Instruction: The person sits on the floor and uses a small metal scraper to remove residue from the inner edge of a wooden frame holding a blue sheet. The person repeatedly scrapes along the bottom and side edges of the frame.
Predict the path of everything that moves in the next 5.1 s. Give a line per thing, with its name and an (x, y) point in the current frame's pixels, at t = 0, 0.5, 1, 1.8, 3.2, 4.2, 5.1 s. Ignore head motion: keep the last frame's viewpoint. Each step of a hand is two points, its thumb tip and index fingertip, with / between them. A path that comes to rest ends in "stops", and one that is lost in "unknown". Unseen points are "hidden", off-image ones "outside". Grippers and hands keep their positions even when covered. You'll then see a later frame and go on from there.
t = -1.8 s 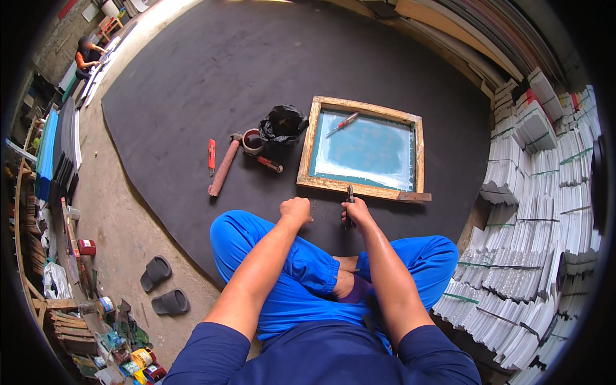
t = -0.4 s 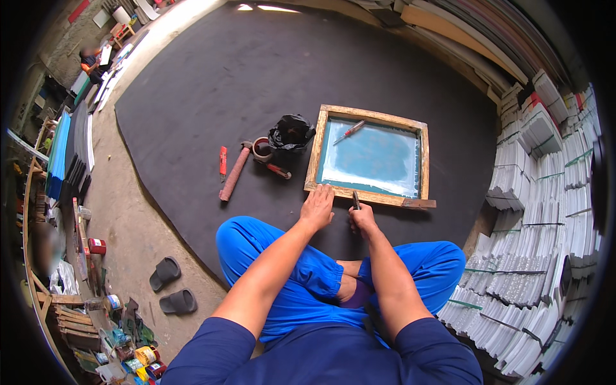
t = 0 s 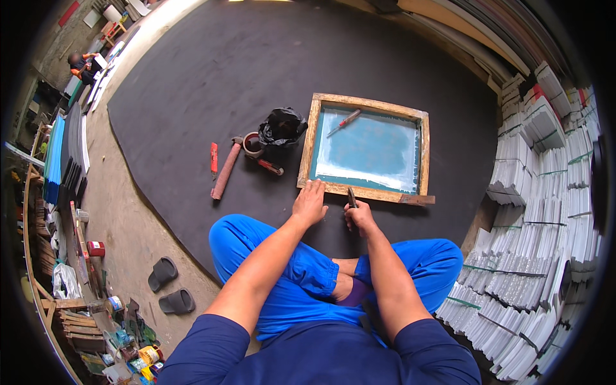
dark metal pliers: (353, 203) (356, 205) (355, 210) (329, 227) (359, 200) (343, 214) (353, 199)
left hand: (325, 207)/(322, 182) (329, 204)/(323, 181) (329, 203)/(323, 183) (316, 209)/(314, 207) (330, 210)/(323, 203) (307, 213)/(305, 209) (322, 223)/(312, 213)
right hand: (347, 213)/(346, 209) (350, 213)/(349, 209) (350, 213)/(348, 207) (325, 233)/(322, 229) (354, 205)/(353, 208) (335, 217)/(335, 218) (347, 205)/(348, 209)

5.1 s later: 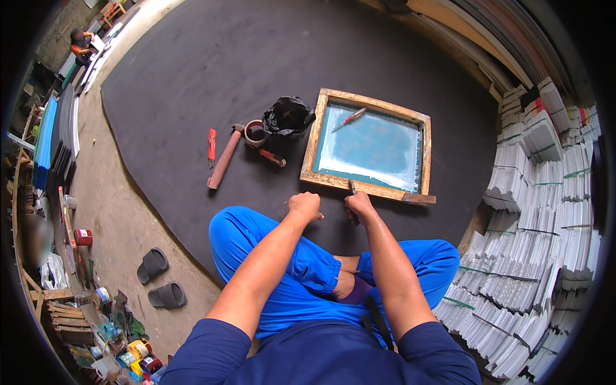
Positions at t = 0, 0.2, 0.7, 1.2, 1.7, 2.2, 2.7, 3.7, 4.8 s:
dark metal pliers: (353, 195) (354, 196) (353, 198) (331, 219) (351, 199) (351, 194) (349, 201) stops
left hand: (322, 219)/(312, 208) (324, 218)/(314, 208) (326, 216)/(315, 210) (319, 205)/(315, 203) (315, 220)/(305, 208) (325, 217)/(312, 208) (323, 207)/(314, 201) (311, 210)/(304, 204) (325, 201)/(317, 198)
right hand: (347, 202)/(347, 205) (349, 203)/(348, 207) (346, 208)/(345, 205) (326, 227)/(323, 223) (342, 201)/(342, 204) (344, 199)/(344, 205) (340, 208)/(339, 209) (340, 201)/(339, 200) (341, 202)/(340, 205)

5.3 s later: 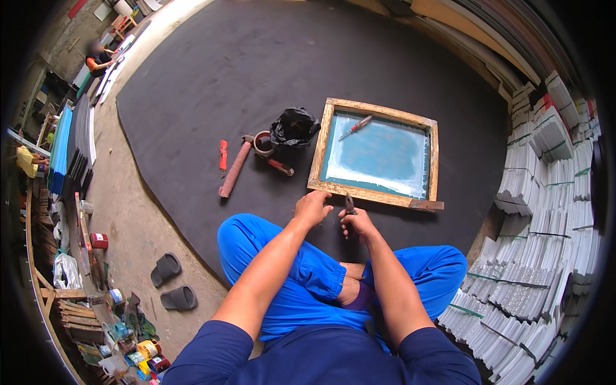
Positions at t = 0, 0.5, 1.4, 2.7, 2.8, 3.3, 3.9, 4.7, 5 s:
dark metal pliers: (350, 211) (334, 226) (359, 203) (336, 226) (338, 224) (352, 204) (352, 203) (338, 217) (329, 226)
left hand: (333, 205)/(329, 199) (315, 210)/(315, 207) (333, 220)/(323, 211) (317, 210)/(317, 208) (315, 211)/(315, 209) (315, 215)/(315, 211) (331, 219)/(322, 212) (328, 206)/(326, 201) (319, 210)/(320, 207)
right hand: (342, 220)/(341, 216) (328, 228)/(328, 227) (353, 205)/(355, 209) (329, 230)/(329, 227) (332, 227)/(332, 225) (344, 206)/(346, 210) (347, 208)/(347, 213) (332, 225)/(330, 223) (322, 233)/(320, 229)

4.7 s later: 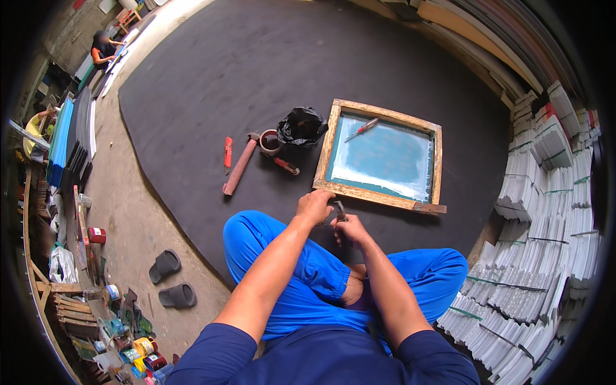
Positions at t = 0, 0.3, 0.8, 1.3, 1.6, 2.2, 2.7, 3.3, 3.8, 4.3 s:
dark metal pliers: (342, 218) (333, 226) (338, 229) (355, 205) (356, 203) (357, 206) (335, 222) (354, 203) (355, 202) (363, 205)
left hand: (333, 206)/(330, 201) (323, 210)/(324, 206) (321, 211)/(321, 207) (327, 219)/(316, 211) (330, 217)/(319, 211) (333, 211)/(322, 207) (320, 208)/(320, 205) (328, 219)/(318, 210) (336, 217)/(324, 210) (342, 214)/(328, 211)
right hand: (336, 225)/(333, 223) (326, 232)/(324, 229) (334, 230)/(333, 231) (348, 204)/(349, 208) (349, 202)/(352, 206) (351, 209)/(351, 213) (331, 228)/(329, 225) (346, 204)/(348, 209) (351, 210)/(350, 216) (357, 203)/(360, 209)

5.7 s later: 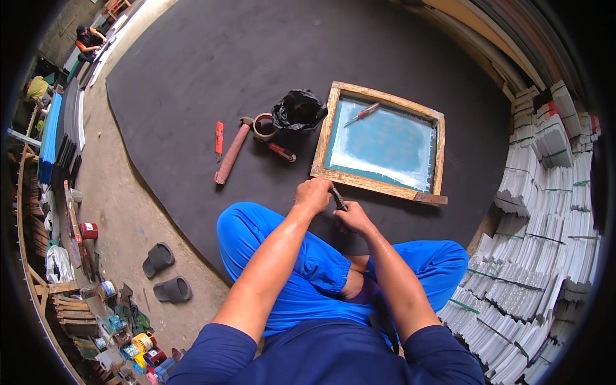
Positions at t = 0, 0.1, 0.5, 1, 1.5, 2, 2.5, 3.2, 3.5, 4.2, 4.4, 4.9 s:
dark metal pliers: (341, 204) (340, 206) (359, 199) (363, 194) (360, 209) (357, 206) (350, 194) (352, 189) (352, 190) (350, 188) (351, 189) (331, 203)
left hand: (331, 192)/(329, 187) (328, 193)/(327, 190) (315, 200)/(314, 197) (333, 192)/(328, 190) (340, 177)/(340, 176) (338, 175)/(339, 172) (335, 172)/(336, 168) (340, 169)/(339, 166) (341, 169)/(341, 167) (334, 166)/(334, 163) (329, 165)/(329, 162) (321, 190)/(324, 187)
right hand: (336, 211)/(337, 213) (335, 215)/(336, 216) (351, 199)/(354, 203) (357, 192)/(360, 201) (355, 210)/(353, 208) (351, 208)/(349, 206) (343, 197)/(345, 200) (351, 198)/(349, 203) (348, 198)/(349, 201) (347, 198)/(350, 198) (349, 198)/(350, 198) (328, 213)/(325, 210)

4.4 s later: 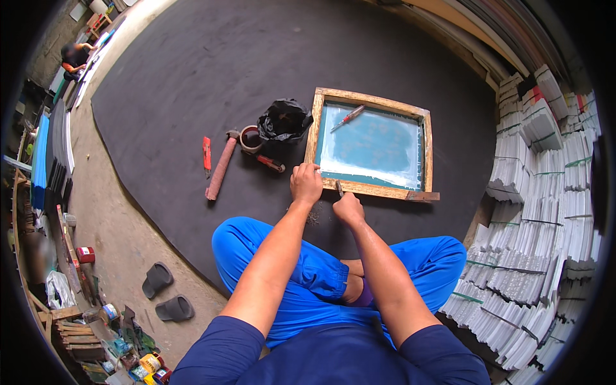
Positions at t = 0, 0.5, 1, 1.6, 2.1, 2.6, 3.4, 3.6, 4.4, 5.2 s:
dark metal pliers: (342, 194) (324, 210) (331, 204) (335, 194) stops
left hand: (318, 172)/(318, 169) (313, 198)/(315, 195) (305, 212)/(298, 202) (322, 205)/(309, 197) (314, 197)/(315, 194) (315, 198)/(316, 189) (311, 214)/(302, 203) (317, 207)/(307, 198) (318, 202)/(313, 192) (313, 217)/(301, 205)
right hand: (341, 204)/(342, 203) (322, 220)/(318, 218) (321, 209)/(322, 209) (328, 201)/(330, 205) (330, 203)/(331, 202) (326, 209)/(323, 209) (328, 202)/(330, 203) (328, 200)/(329, 202) (326, 206)/(324, 207) (324, 202)/(325, 200)

